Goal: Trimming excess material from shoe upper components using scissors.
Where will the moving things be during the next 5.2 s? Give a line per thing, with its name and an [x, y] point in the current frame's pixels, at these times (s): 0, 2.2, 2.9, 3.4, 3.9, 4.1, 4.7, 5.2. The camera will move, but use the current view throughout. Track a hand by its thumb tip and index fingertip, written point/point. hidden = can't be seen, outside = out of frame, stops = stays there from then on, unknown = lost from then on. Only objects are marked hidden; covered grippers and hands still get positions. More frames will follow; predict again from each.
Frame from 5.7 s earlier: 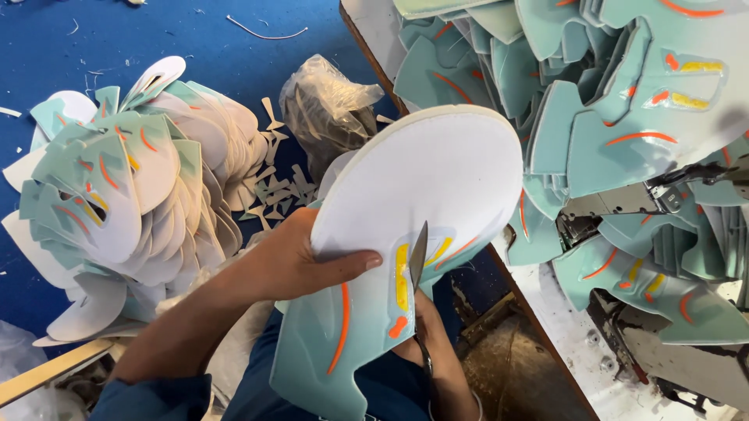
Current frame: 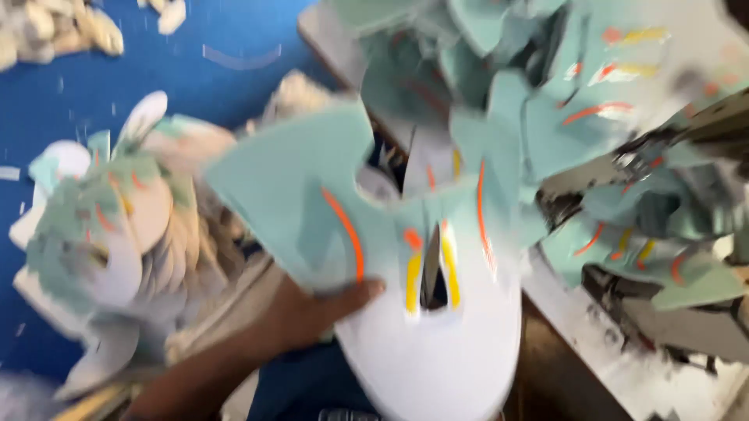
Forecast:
metal scissors: hidden [444, 302] [432, 275] [452, 291] [452, 282] [431, 285] [435, 270] [439, 262]
white and teal shoe upper: [415, 263] [311, 240] [130, 190] stops
white and teal shoe upper: [626, 61] [626, 61] [626, 61] [658, 36] outside [408, 79] [391, 178] [393, 176]
left hand: [373, 290]/[371, 264] [256, 211]/[261, 200] [233, 133]/[216, 114] unknown

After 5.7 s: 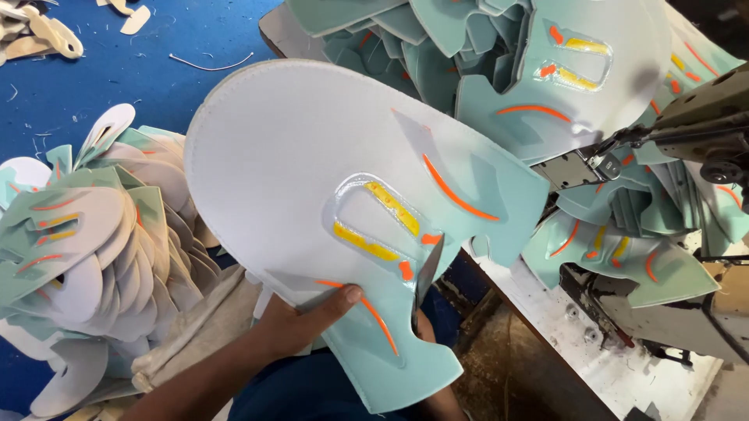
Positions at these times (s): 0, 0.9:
metal scissors: [423, 287] [399, 317]
left hand: [351, 295]/[352, 272] [310, 252]/[314, 223]
right hand: [383, 407]/[382, 376] [381, 364]/[389, 367]

